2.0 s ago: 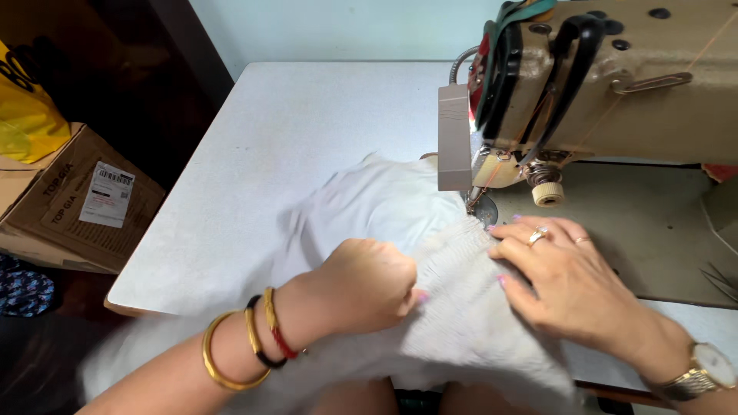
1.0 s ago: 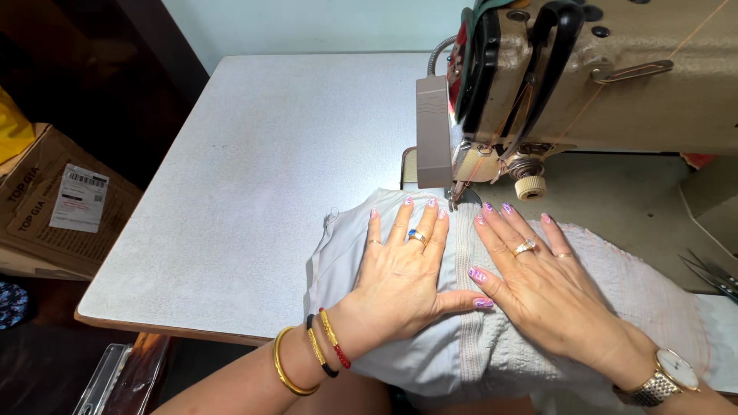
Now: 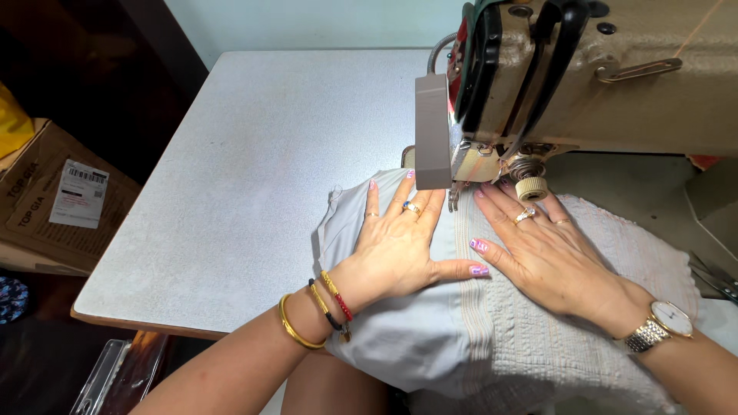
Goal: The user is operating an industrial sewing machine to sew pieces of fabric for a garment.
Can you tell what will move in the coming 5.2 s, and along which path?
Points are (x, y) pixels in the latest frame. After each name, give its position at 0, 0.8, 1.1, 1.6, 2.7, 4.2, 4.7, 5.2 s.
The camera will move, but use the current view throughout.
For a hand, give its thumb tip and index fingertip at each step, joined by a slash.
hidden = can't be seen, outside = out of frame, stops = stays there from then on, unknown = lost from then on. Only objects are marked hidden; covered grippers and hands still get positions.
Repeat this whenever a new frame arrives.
light gray shirred garment: (473, 311) (473, 294) (473, 284) (467, 286) (471, 273) (467, 251) (465, 243) (469, 234)
left hand: (481, 270)/(443, 178) (476, 236)/(468, 159) (487, 224)/(460, 143) (474, 254)/(448, 202) (465, 246)/(453, 182) (458, 269)/(444, 203) (461, 272)/(446, 189) (458, 248)/(458, 168)
right hand: (481, 248)/(478, 196) (481, 211)/(485, 191) (464, 189)/(477, 175) (478, 253)/(484, 203) (480, 233)/(488, 186) (480, 253)/(484, 204) (480, 237)/(485, 191) (482, 213)/(487, 196)

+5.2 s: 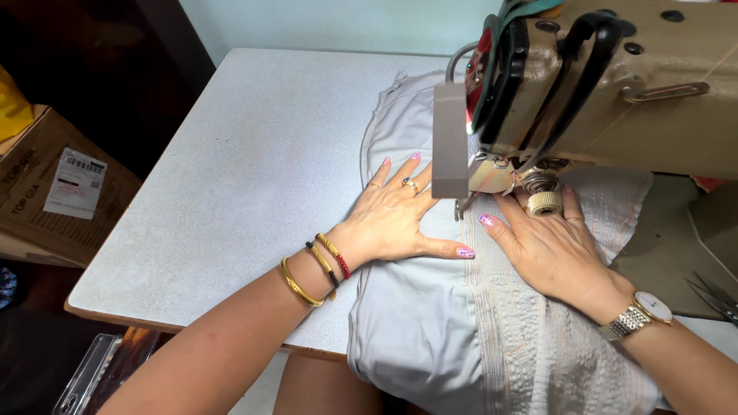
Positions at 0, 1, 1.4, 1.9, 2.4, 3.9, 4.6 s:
light gray shirred garment: (475, 242) (476, 239) (474, 237) (474, 227) (473, 218) (471, 209) (449, 195)
left hand: (465, 256)/(468, 175) (461, 224)/(461, 183) (472, 285)/(450, 216) (477, 284)/(452, 198) (472, 260)/(462, 183) (446, 252)/(452, 213) (445, 211)/(453, 190)
right hand: (489, 222)/(494, 205) (479, 209)/(497, 191) (489, 269)/(490, 220) (491, 252)/(492, 206) (492, 232)/(494, 194) (484, 229)/(490, 199) (490, 207)/(495, 192)

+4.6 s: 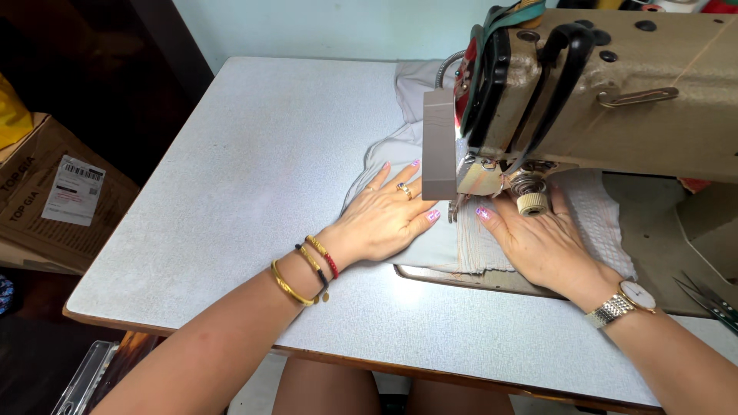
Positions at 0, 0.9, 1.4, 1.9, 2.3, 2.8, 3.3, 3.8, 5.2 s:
light gray shirred garment: (444, 198) (417, 145) (414, 117) (405, 148) (318, 212) (291, 255) (292, 252) (378, 321) (421, 316)
left hand: (439, 214)/(448, 193) (437, 181)/(450, 167) (439, 160)/(440, 145) (411, 171)/(391, 145) (383, 271)/(366, 269) (421, 242)/(401, 239) (380, 234)/(383, 190) (449, 279)/(433, 236) (462, 259)/(442, 202)
right hand: (483, 210)/(489, 196) (483, 185)/(493, 178) (501, 185)/(510, 189) (534, 189)/(533, 194) (463, 231)/(497, 230) (463, 247)/(474, 247) (464, 271)/(467, 272) (491, 261)/(497, 231) (487, 254)/(487, 203)

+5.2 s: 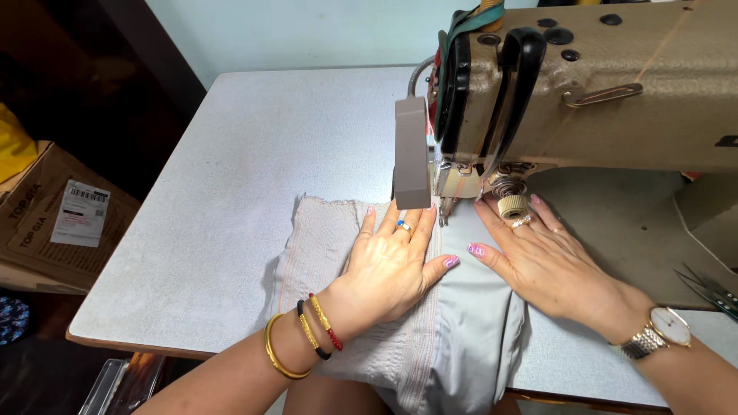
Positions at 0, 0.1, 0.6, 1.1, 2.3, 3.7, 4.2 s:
light gray shirred garment: (415, 323) (417, 322) (420, 307) (435, 306) (433, 313) (426, 288) (425, 282)
left hand: (453, 262)/(431, 206) (453, 258)/(431, 203) (455, 233)/(429, 188) (452, 273)/(434, 225) (452, 298)/(432, 236) (447, 237)/(442, 185) (460, 258)/(443, 177)
right hand: (478, 256)/(476, 204) (479, 250)/(477, 203) (478, 219)/(477, 183) (508, 272)/(549, 270) (464, 298)/(472, 237) (464, 232)/(474, 212) (451, 207)/(470, 195)

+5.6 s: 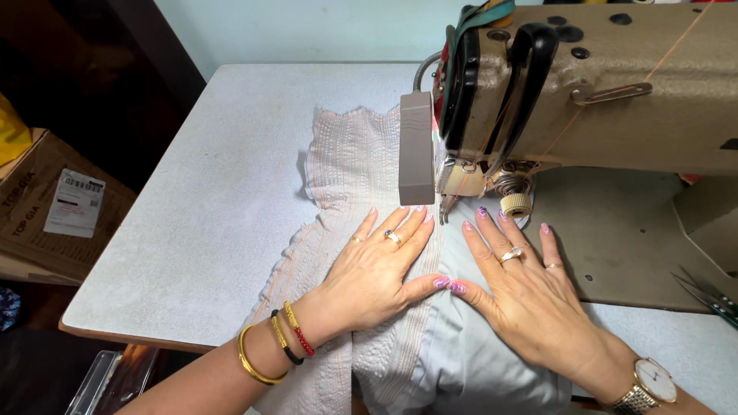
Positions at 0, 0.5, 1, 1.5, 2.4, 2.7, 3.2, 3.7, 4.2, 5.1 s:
light gray shirred garment: (424, 265) (425, 256) (426, 247) (428, 240) (430, 234) (430, 227) (429, 219) (429, 211) (428, 207) (411, 181)
left hand: (443, 283)/(430, 221) (448, 272)/(433, 206) (450, 251)/(437, 197) (453, 228)/(443, 171) (440, 282)/(427, 221) (442, 265)/(428, 207) (442, 242)/(426, 207) (446, 230)/(436, 181) (436, 284)/(431, 225) (432, 252)/(433, 199)
right hand: (456, 287)/(468, 228) (472, 263)/(468, 211) (474, 238)/(466, 194) (475, 211)/(469, 184) (465, 272)/(469, 214) (465, 253)/(467, 201) (473, 225)/(468, 197) (474, 200)/(488, 192) (455, 271)/(464, 216) (465, 229)/(466, 199)

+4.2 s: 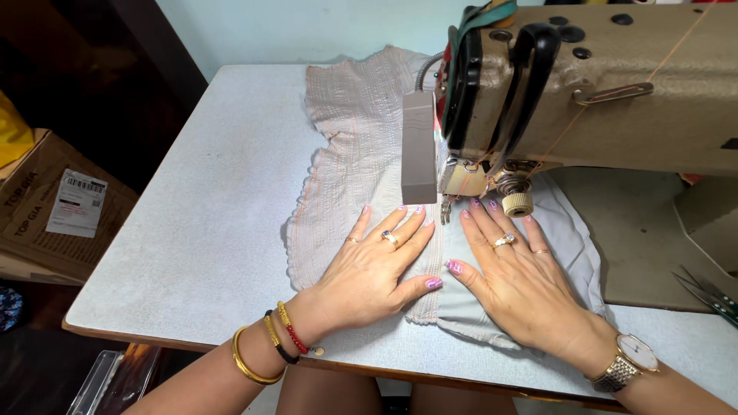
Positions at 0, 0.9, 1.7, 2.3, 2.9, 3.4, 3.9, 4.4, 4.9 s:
light gray shirred garment: (429, 207) (412, 182) (399, 156) (396, 133) (371, 136) (290, 233) (408, 316) (427, 329) (447, 332)
left hand: (437, 284)/(432, 226) (433, 252)/(434, 199) (436, 218)/(433, 181) (431, 189)/(429, 163) (390, 183)/(363, 155) (421, 291)/(370, 306) (423, 280)/(424, 232) (444, 293)/(428, 235) (460, 289)/(429, 228)
right hand: (456, 271)/(465, 216) (466, 229)/(467, 200) (458, 191)/(469, 182) (478, 180)/(492, 175) (514, 189)/(513, 184) (438, 275)/(488, 260) (503, 265)/(525, 238) (464, 302)/(469, 239) (480, 290)/(470, 230)

